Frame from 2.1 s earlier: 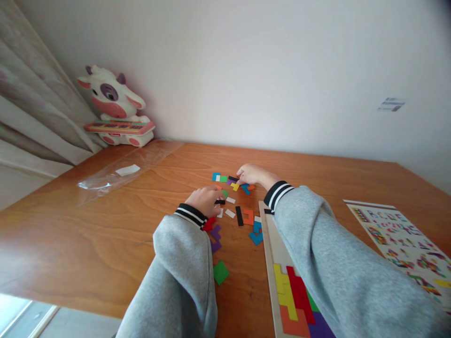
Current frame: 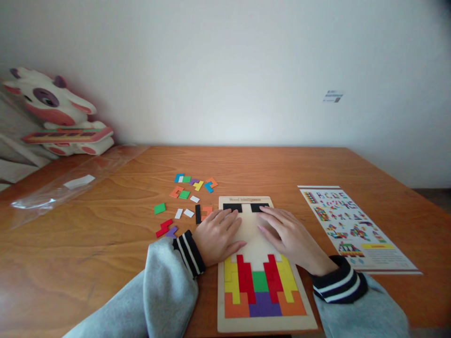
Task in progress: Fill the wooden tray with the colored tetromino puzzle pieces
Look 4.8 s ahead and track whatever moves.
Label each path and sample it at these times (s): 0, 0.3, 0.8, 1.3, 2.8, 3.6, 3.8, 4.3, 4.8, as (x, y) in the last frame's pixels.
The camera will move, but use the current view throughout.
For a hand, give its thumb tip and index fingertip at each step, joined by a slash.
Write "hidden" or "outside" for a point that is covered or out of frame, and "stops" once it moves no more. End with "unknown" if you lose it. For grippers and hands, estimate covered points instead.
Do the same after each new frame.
green square piece: (184, 194) (184, 195) (184, 196) hidden (246, 217) (247, 217) (245, 217) (247, 214) (245, 207)
left hand: (246, 244)/(242, 221) (202, 200)/(207, 194) (187, 197)/(190, 196) (191, 195)/(198, 192) (237, 230)/(239, 217) stops
right hand: (262, 228)/(257, 216) (267, 223)/(262, 213) (270, 220)/(265, 212) (271, 220)/(265, 213) (250, 221)/(244, 218) (258, 223)/(249, 217) (255, 228)/(245, 225) (256, 223)/(246, 225) (252, 224)/(244, 215)

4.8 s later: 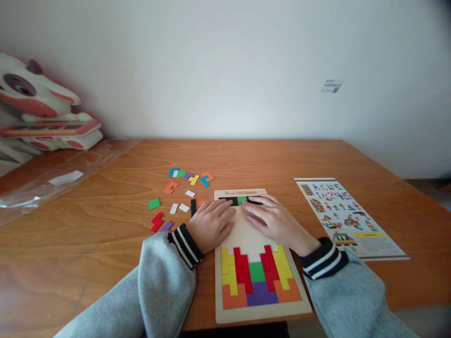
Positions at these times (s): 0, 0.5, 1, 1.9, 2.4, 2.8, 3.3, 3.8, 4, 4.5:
green square piece: (172, 273) (172, 273) (172, 273) (195, 225) (200, 228) (199, 227) (201, 217) stops
blue L-shaped piece: (208, 228) (208, 228) (208, 228) (213, 228) (216, 228) (210, 217) stops
left hand: (233, 223)/(236, 212) (232, 221)/(235, 211) (188, 239)/(194, 205) (211, 227)/(204, 194) (217, 225)/(219, 202) (212, 219)/(215, 204) (217, 208)/(219, 197) (218, 208)/(218, 198) (224, 216)/(219, 193) (223, 211)/(219, 191)
right hand: (248, 217)/(241, 208) (271, 199)/(263, 194) (291, 229)/(286, 220) (281, 225)/(284, 214) (286, 222)/(283, 213) (286, 219)/(284, 210) (288, 215)/(286, 212) (290, 215)/(285, 211) (290, 216)/(281, 210) (292, 214)/(285, 211)

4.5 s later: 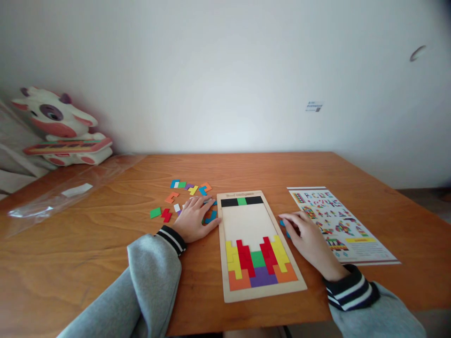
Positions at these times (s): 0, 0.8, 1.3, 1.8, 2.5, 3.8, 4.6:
blue L-shaped piece: (283, 225) (283, 226) (287, 227) (234, 209) (231, 214) (224, 210) (225, 209)
blue L-shaped piece: hidden hidden hidden hidden (207, 211) (218, 214) (258, 197)
left hand: (220, 218)/(217, 200) (212, 220)/(213, 205) (206, 219)/(211, 215) (215, 208)/(219, 203) (202, 216)/(207, 209) (219, 220)/(219, 209) (219, 217)/(221, 217)
right hand: (285, 220)/(279, 217) (286, 230)/(287, 221) (288, 232)/(291, 221) (239, 209)/(239, 208) (239, 222)/(231, 218) (229, 215)/(225, 209) (258, 203)/(251, 200)

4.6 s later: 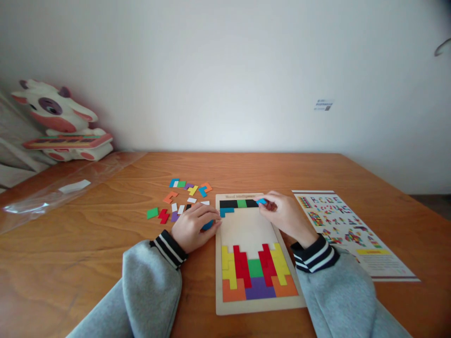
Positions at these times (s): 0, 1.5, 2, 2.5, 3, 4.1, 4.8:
blue L-shaped piece: (261, 201) (259, 210) stops
blue notched piece: (174, 183) (174, 183) (174, 183) (174, 183) hidden (178, 198) (180, 198)
left hand: (219, 222)/(222, 221) (223, 233)/(228, 224) (205, 227)/(208, 206) (204, 211)/(203, 198) (187, 195)/(179, 181) (181, 203)/(178, 192) (185, 205)/(180, 190)

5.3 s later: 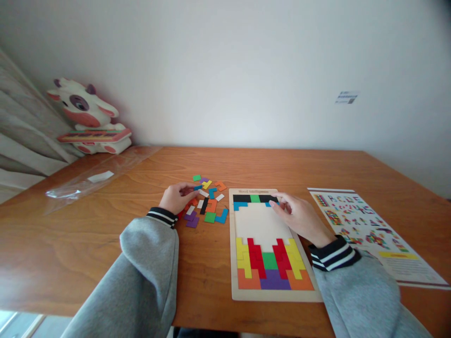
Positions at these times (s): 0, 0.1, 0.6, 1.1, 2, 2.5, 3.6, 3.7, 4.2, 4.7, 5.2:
blue L-shaped piece: (222, 217) (222, 217) (222, 217) (225, 214) (216, 232) (255, 200) (249, 206) (251, 205) (253, 205) (253, 215) (260, 217)
blue notched piece: (197, 188) (199, 188) (212, 191) (208, 189) (208, 190) (209, 191) (213, 191) (213, 191) (214, 191) (212, 191) (178, 175)
left hand: (200, 192)/(197, 189) (201, 189)/(198, 189) (212, 196)/(211, 193) (207, 192)/(207, 189) (209, 194)/(209, 191) (210, 195)/(211, 192) (212, 196)/(209, 193) (212, 196)/(209, 193) (212, 196)/(210, 193) (212, 195)/(209, 192) (177, 168)/(176, 173)
right hand: (273, 203)/(272, 198) (273, 203)/(271, 198) (269, 204)/(266, 200) (215, 215)/(216, 202) (210, 243)/(211, 228) (245, 204)/(244, 198) (261, 210)/(251, 207) (263, 207)/(251, 201) (263, 209)/(253, 201) (257, 220)/(252, 215) (254, 222)/(256, 216)

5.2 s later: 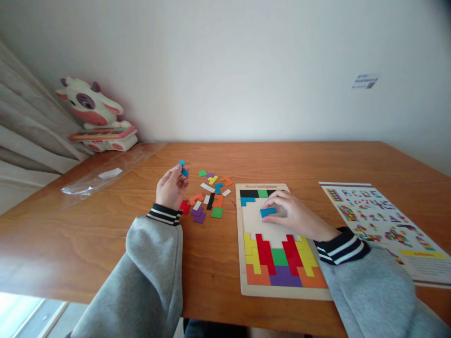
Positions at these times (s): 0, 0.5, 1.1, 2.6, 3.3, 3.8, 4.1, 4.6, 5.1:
blue L-shaped piece: (268, 212) (267, 213) (263, 210) (301, 182) (300, 183) (299, 185) (296, 181) (297, 190) (298, 190)
blue notched piece: (184, 170) (253, 217) hidden hidden hidden hidden hidden hidden hidden
orange puzzle piece: (218, 201) (218, 201) (218, 201) (218, 201) (220, 205) (218, 203) (219, 205) (196, 176) (198, 177)
left hand: (182, 163)/(182, 168) (257, 215)/(260, 217) (256, 217)/(253, 215) (217, 207)/(225, 200) (222, 208)/(227, 203) (226, 210)/(225, 196) (227, 206)/(224, 201) (193, 171)/(190, 173) (196, 174)/(195, 174)
right hand: (262, 217)/(264, 211) (259, 216)/(256, 203) (263, 212)/(259, 209) (299, 178)/(298, 176) (299, 178)/(298, 177) (295, 180)/(296, 175) (290, 182)/(292, 184) (296, 189)/(295, 189) (294, 187)/(294, 185)

